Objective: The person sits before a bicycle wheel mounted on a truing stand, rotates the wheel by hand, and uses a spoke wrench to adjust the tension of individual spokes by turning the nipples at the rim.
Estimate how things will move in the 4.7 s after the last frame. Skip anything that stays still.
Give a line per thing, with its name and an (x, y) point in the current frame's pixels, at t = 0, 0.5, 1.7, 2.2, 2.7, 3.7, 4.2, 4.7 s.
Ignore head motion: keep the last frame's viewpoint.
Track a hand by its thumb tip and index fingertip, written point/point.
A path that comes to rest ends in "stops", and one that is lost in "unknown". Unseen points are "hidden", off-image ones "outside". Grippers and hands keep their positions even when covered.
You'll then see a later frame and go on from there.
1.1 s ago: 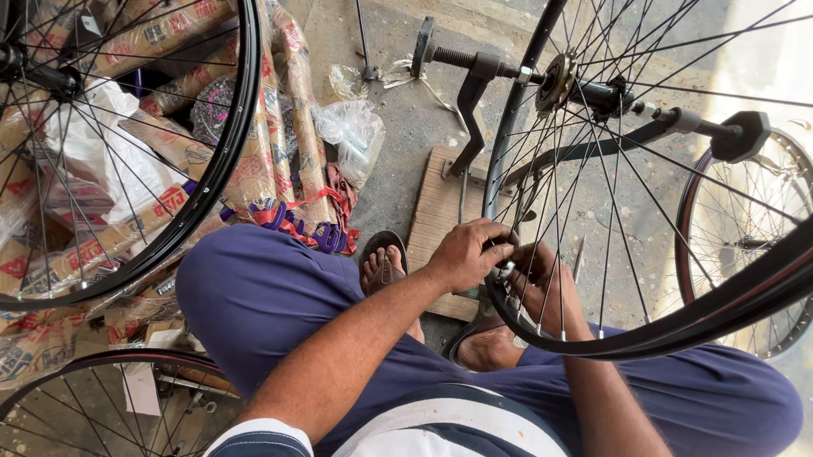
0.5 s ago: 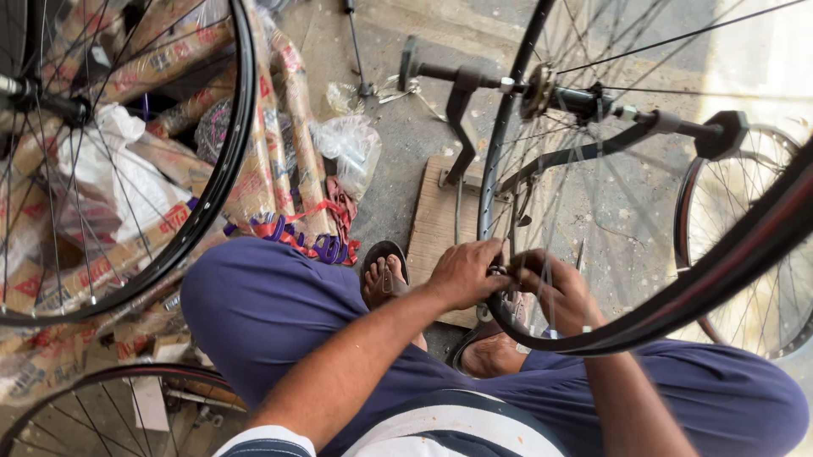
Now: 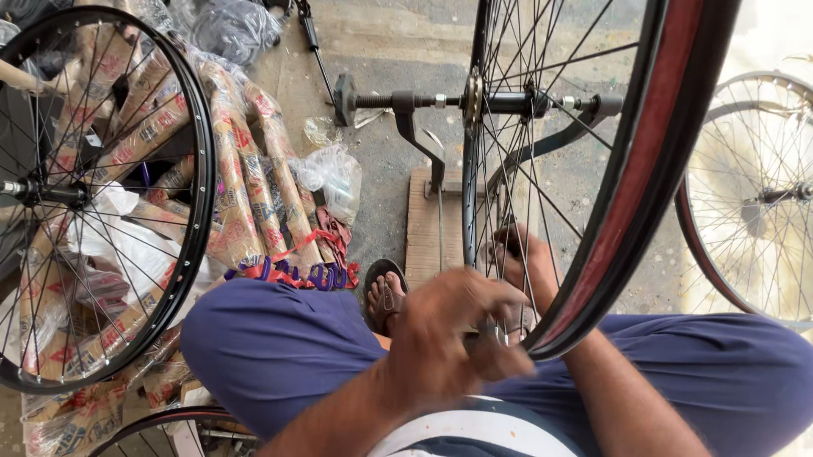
black spoked bicycle wheel with red rim tape and sprocket: (512, 103) (508, 104) (510, 106) (508, 106) (510, 104) (509, 104) (511, 105) (536, 95)
small round metal spoke wrench: (502, 258) (514, 245) (512, 288) (516, 295) (519, 276) (517, 275) (521, 259) (500, 278)
left hand: (525, 363)/(502, 311) (474, 341)/(471, 316) (481, 349)/(478, 319) (518, 373)/(500, 336) (474, 332)/(479, 305) (482, 344)/(479, 316) (488, 351)/(481, 325) (500, 249)/(498, 246)
right hand: (497, 245)/(495, 238) (524, 246)/(534, 241) (516, 311)/(511, 269) (516, 267)/(509, 279) (523, 254)/(512, 271) (521, 251)/(513, 276) (521, 261)/(516, 259) (504, 283)/(499, 266)

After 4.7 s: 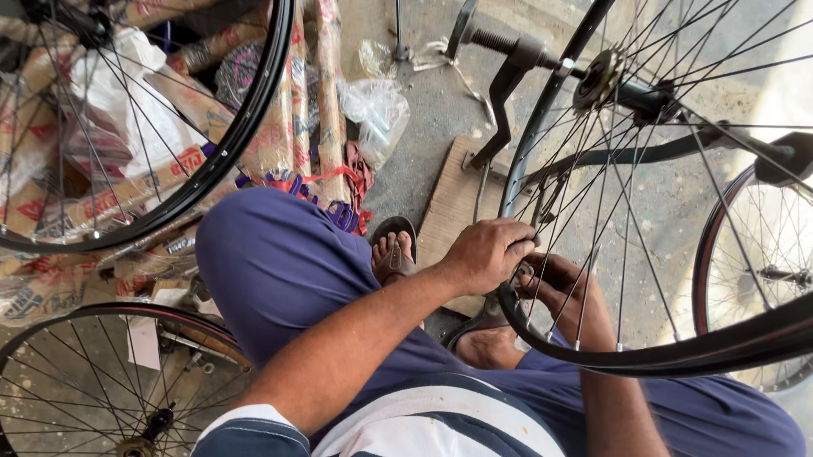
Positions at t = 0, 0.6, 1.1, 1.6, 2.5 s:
left hand: (535, 244)/(531, 240) (534, 291)/(534, 273) (544, 294)/(539, 287) (527, 277)/(512, 251) (531, 249)/(530, 241)
right hand: (527, 279)/(523, 260) (543, 309)/(543, 286) (527, 287)/(535, 272) (530, 296)/(537, 280) (520, 273)/(526, 256)

